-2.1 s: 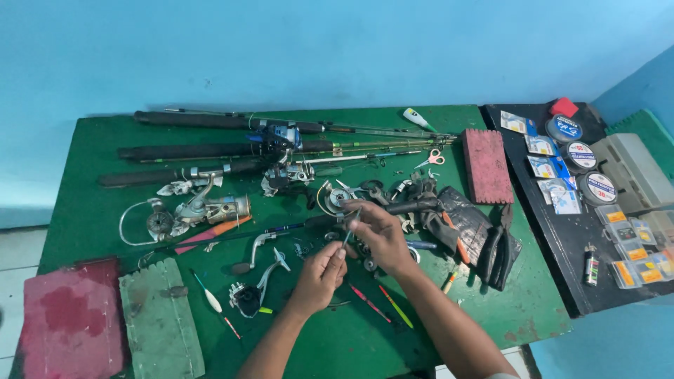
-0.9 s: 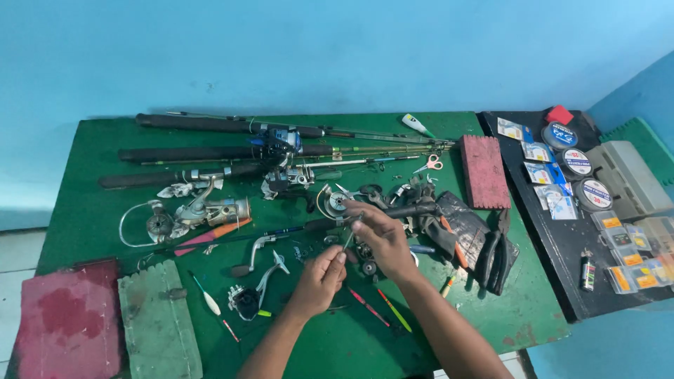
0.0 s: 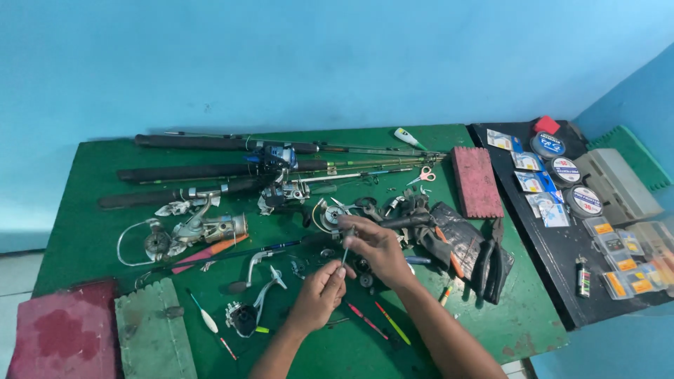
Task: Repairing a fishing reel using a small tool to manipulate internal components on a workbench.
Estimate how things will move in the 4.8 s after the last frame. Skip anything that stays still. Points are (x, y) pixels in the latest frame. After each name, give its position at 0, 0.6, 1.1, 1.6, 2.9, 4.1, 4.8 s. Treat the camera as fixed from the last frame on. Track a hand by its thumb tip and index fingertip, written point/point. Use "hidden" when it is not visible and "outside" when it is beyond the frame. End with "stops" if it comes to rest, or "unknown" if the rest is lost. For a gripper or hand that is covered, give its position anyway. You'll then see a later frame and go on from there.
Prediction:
thin metal reel shaft: (345, 251) (348, 251) (345, 249) (349, 242) (349, 251) (327, 235) (343, 239)
left hand: (344, 270)/(352, 280) (344, 269)/(352, 279) (343, 267)/(352, 276) (344, 267)/(353, 276) (344, 270)/(353, 280) (327, 256)/(342, 257) (339, 266)/(344, 277)

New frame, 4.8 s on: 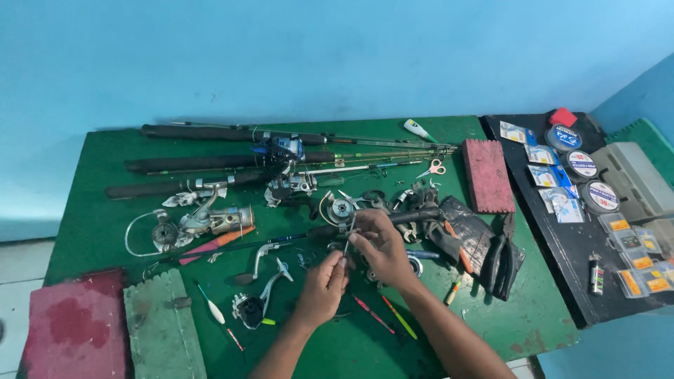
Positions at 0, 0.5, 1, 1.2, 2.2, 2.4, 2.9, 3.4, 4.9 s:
left hand: (345, 261)/(350, 272) (347, 263)/(354, 274) (349, 264)/(352, 278) (349, 264)/(349, 278) (347, 261)/(360, 261) (345, 261)/(354, 261) (335, 257)/(346, 261) (336, 256)/(341, 268) (340, 258)/(348, 249)
right hand: (350, 237)/(350, 216) (346, 249)/(348, 220) (358, 233)/(359, 230) (351, 242)/(354, 226) (357, 235)/(355, 226) (358, 233)/(357, 222) (343, 238)/(346, 234) (346, 242)/(351, 244) (343, 243)/(353, 245)

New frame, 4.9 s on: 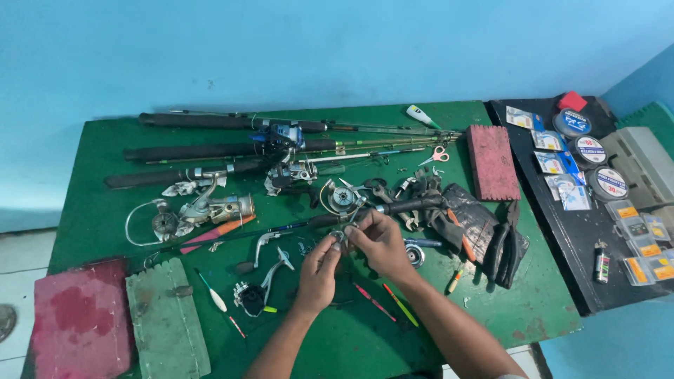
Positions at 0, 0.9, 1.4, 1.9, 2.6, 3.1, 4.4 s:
left hand: (341, 247)/(349, 239) (336, 249)/(348, 245) (337, 250)/(344, 245) (341, 249)/(347, 260) (344, 248)/(348, 261) (343, 249)/(349, 259) (335, 243)/(347, 249)
right hand: (344, 233)/(354, 235) (341, 233)/(352, 235) (350, 227)/(360, 233) (365, 210)/(371, 220) (363, 211)/(371, 222) (360, 216)/(366, 224) (340, 231)/(345, 235)

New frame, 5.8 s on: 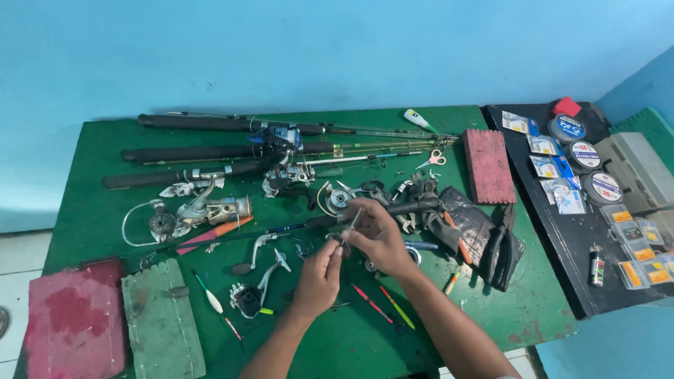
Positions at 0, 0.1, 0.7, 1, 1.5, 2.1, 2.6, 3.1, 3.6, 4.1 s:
thin metal reel shaft: (354, 222) (350, 229) (347, 222) (340, 226) (340, 222) (343, 223) (347, 228) (347, 229) (349, 225) (350, 231)
left hand: (340, 250)/(343, 262) (341, 250)/(346, 259) (340, 250)/(346, 255) (334, 247)/(343, 253) (334, 247)/(345, 249) (335, 252)/(347, 250) (337, 249)/(346, 248) (339, 254)/(349, 251) (339, 251)/(350, 252) (341, 255)/(352, 256)
right hand: (345, 234)/(345, 205) (350, 223)/(347, 206) (346, 226)/(335, 214) (347, 226)/(348, 221) (339, 231)/(342, 228) (340, 234)/(349, 233) (348, 225)/(346, 222) (345, 230)/(347, 212) (344, 233)/(351, 200) (354, 219)/(360, 195)

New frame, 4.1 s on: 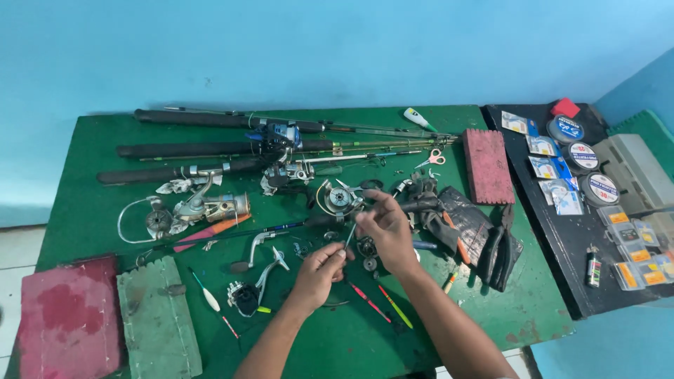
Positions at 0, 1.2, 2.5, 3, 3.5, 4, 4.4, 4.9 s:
right hand: (357, 218)/(364, 194) (361, 216)/(369, 194) (361, 215)/(359, 209) (352, 226)/(352, 209) (352, 229)/(353, 202) (344, 242)/(346, 200) (346, 226)/(347, 199) (342, 235)/(346, 197)

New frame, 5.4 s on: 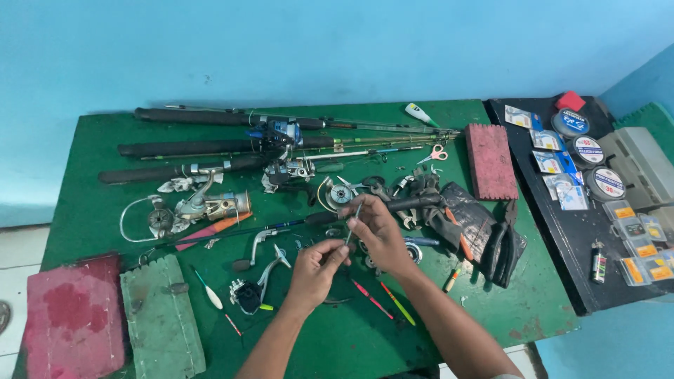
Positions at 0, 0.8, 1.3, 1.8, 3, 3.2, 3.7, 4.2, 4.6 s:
left hand: (346, 246)/(353, 254) (350, 249)/(360, 257) (345, 249)/(356, 255) (347, 248)/(357, 255) (326, 262)/(330, 256) (323, 259)/(324, 258) (342, 245)/(352, 245) (336, 246)/(350, 252) (345, 248)/(353, 257)
right hand: (348, 223)/(348, 202) (356, 221)/(353, 204) (345, 234)/(348, 202) (349, 230)/(351, 204) (366, 210)/(365, 203) (364, 210)/(363, 200) (359, 216)/(360, 204) (341, 231)/(343, 221) (352, 223)/(349, 211)

